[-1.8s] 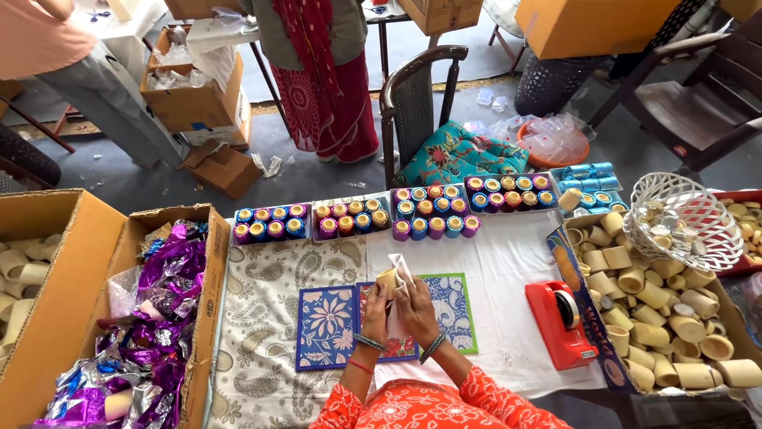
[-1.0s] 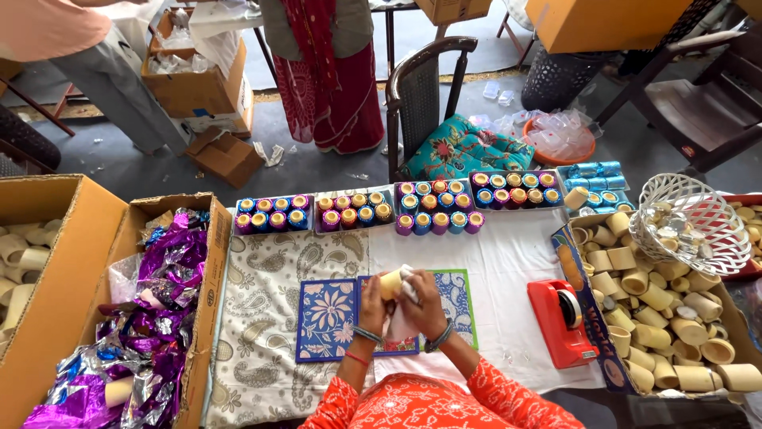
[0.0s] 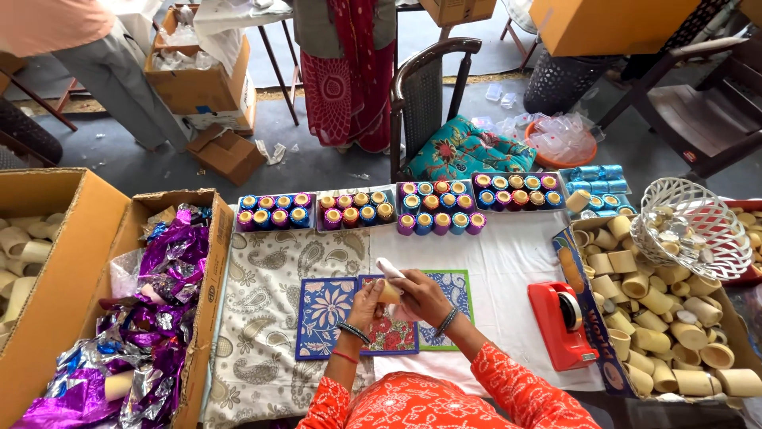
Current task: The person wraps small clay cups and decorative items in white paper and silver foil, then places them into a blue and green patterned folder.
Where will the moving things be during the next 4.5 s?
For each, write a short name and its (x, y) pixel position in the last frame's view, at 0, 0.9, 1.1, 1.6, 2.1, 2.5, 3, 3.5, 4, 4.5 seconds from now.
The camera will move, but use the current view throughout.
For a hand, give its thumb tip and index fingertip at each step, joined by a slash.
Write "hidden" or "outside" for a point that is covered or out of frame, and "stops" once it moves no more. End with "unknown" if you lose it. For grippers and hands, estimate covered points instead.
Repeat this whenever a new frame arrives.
small beige cylindrical cup: (388, 292) (398, 292) (399, 294) (392, 289) (396, 288) (388, 289) (401, 288) (386, 284) (386, 295) (380, 312)
white wiping cloth: (395, 276) (412, 279) (409, 279) (411, 313) (402, 270) (403, 274) (413, 278) (418, 315) (403, 308) (398, 303)
left hand: (378, 280)/(387, 288) (388, 286)/(395, 280) (389, 286)/(397, 280) (382, 284)/(394, 281) (379, 284)/(390, 279) (375, 283)/(388, 283) (407, 294)/(394, 276) (398, 292)/(377, 264) (401, 297)/(375, 262) (379, 287)/(385, 280)
right hand: (402, 292)/(391, 278) (414, 291)/(409, 279) (414, 293)/(407, 280) (413, 286)/(409, 281) (396, 293)/(402, 270) (391, 304)/(399, 274) (402, 300)/(409, 271) (410, 304)/(409, 291) (397, 297)/(397, 286) (399, 321)/(393, 292)

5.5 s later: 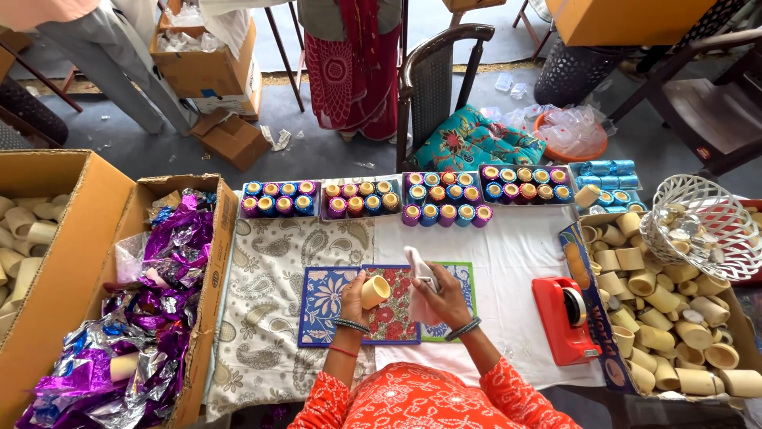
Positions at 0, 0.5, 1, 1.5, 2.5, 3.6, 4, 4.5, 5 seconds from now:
small beige cylindrical cup: (375, 291) (390, 308) (391, 299) (392, 290) (401, 290) (390, 285) stops
white wiping cloth: (420, 286) (384, 289) (410, 331) (421, 289) (502, 354) (482, 284) stops
left hand: (361, 272)/(371, 277) (379, 286)/(389, 288) (380, 281)/(382, 280) (411, 301)/(393, 276) (406, 297)/(395, 276) (313, 333)/(306, 322) (240, 331)/(236, 325) (97, 359)/(88, 355) (130, 352)/(127, 351)
right hand: (412, 286)/(415, 266) (402, 302)/(390, 289) (401, 299)/(396, 297) (418, 275)/(416, 269) (508, 317)/(512, 326) (482, 301)/(497, 287) (484, 308)/(495, 296) (479, 311)/(491, 298) (479, 308)/(490, 302)

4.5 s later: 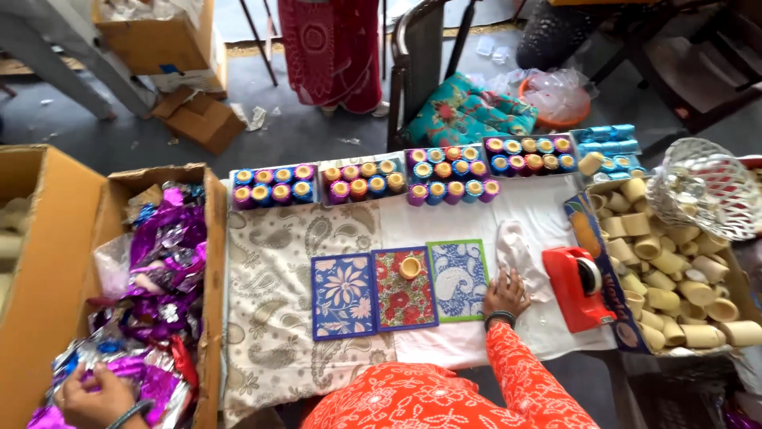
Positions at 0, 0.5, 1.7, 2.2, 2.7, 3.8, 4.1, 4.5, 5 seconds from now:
red and silver foil sheet: (183, 360) (183, 360) (183, 360) (197, 325) (290, 300) (327, 293) (327, 286) (358, 286) (363, 284)
left hand: (104, 369)/(92, 366) (138, 357)/(133, 356) (162, 369)/(149, 368) (164, 375)/(155, 374) (207, 322)/(206, 327) (209, 337)/(195, 336) (284, 317)/(286, 312) (347, 283)/(355, 277) (342, 275)/(354, 277)
right hand: (494, 281)/(504, 268) (495, 278)/(505, 271) (288, 316)/(265, 297) (219, 319)/(207, 321) (312, 292)/(310, 284) (349, 291)/(348, 288) (352, 285)/(350, 287) (380, 285)/(379, 287) (383, 283)/(391, 263)

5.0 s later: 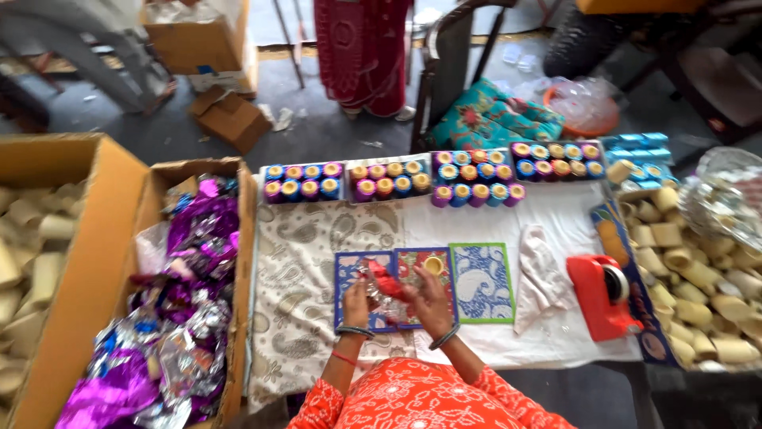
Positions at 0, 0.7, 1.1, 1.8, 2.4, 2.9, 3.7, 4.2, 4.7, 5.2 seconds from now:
red and silver foil sheet: (386, 288) (386, 288) (397, 295) (426, 285) (438, 282) (435, 295) (464, 343) (464, 320) (462, 325) (524, 316)
left hand: (364, 279)/(375, 282) (371, 281)/(382, 282) (371, 282)/(382, 286) (429, 315)/(423, 325) (434, 308)/(432, 325) (429, 322)/(430, 321) (447, 334)/(414, 290) (438, 305)/(433, 305) (431, 307)/(427, 305) (426, 298)/(432, 292)
right hand: (405, 288)/(413, 269) (397, 293)/(400, 280) (417, 287)/(414, 293) (450, 276)/(443, 273) (471, 295)/(471, 307) (467, 296)/(462, 301) (462, 321)/(458, 315) (480, 305)/(478, 298) (489, 282)/(489, 283) (496, 307)/(491, 293)

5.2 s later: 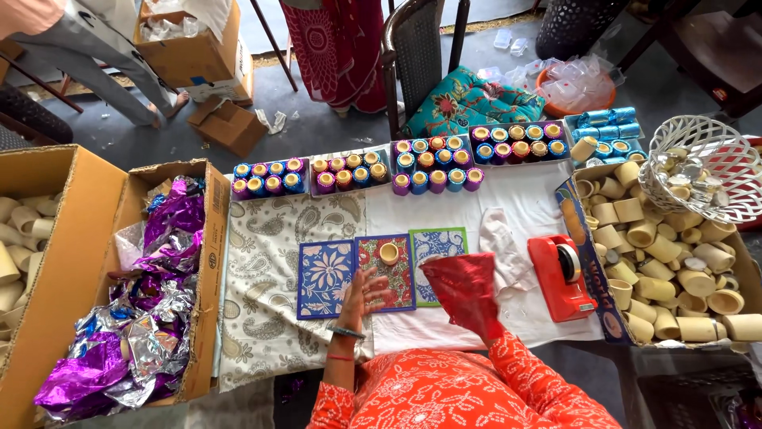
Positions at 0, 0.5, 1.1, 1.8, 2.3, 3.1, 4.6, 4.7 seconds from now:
red and silver foil sheet: (464, 290) (437, 300) (414, 311) (393, 288) (395, 288) (370, 307) (393, 268) (393, 270)
left hand: (358, 274)/(375, 270) (415, 280)/(424, 264) (401, 308)/(397, 285) (362, 288)/(363, 291) (377, 303)/(359, 289) (353, 291)/(351, 284) (395, 266)/(385, 267) (394, 267)/(384, 267)
right hand: (436, 282)/(433, 269) (414, 289)/(415, 280) (419, 258)/(425, 259) (421, 245)/(420, 250) (416, 259)/(414, 250) (401, 267)/(409, 247) (398, 259)/(397, 237) (397, 262)/(394, 241)

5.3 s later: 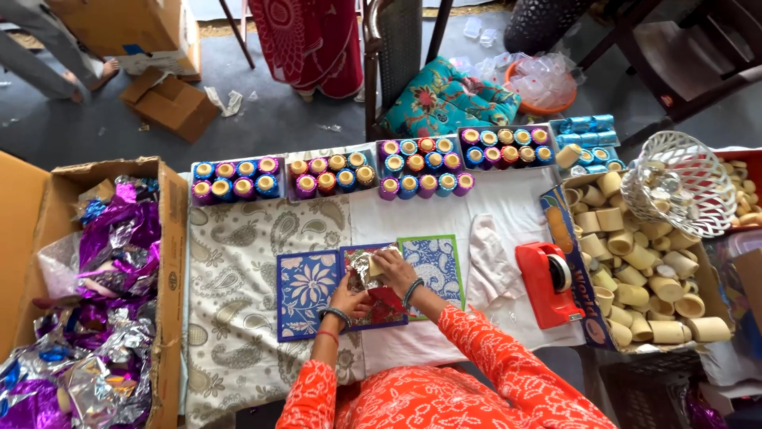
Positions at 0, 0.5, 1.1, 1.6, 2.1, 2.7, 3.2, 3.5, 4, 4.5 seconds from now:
red and silver foil sheet: (373, 286) (381, 297) (378, 308) (388, 312) (388, 310) (391, 307) (392, 308) (393, 307) (389, 300) (390, 292)
left hand: (368, 290)/(350, 271) (370, 301)/(367, 304) (353, 320)/(345, 311) (376, 277)/(364, 270) (376, 272)/(375, 272) (380, 272)/(377, 277) (381, 278)/(378, 277) (380, 278)/(378, 277) (378, 272)/(376, 266) (376, 266)/(372, 266)
right hand: (381, 278)/(372, 255) (377, 279)/(371, 257) (377, 279)/(369, 256) (379, 278)/(372, 255) (386, 270)/(377, 251) (385, 251)/(383, 244) (385, 256)/(384, 249) (386, 256)/(385, 250) (388, 254)/(389, 252) (387, 260)/(384, 254)

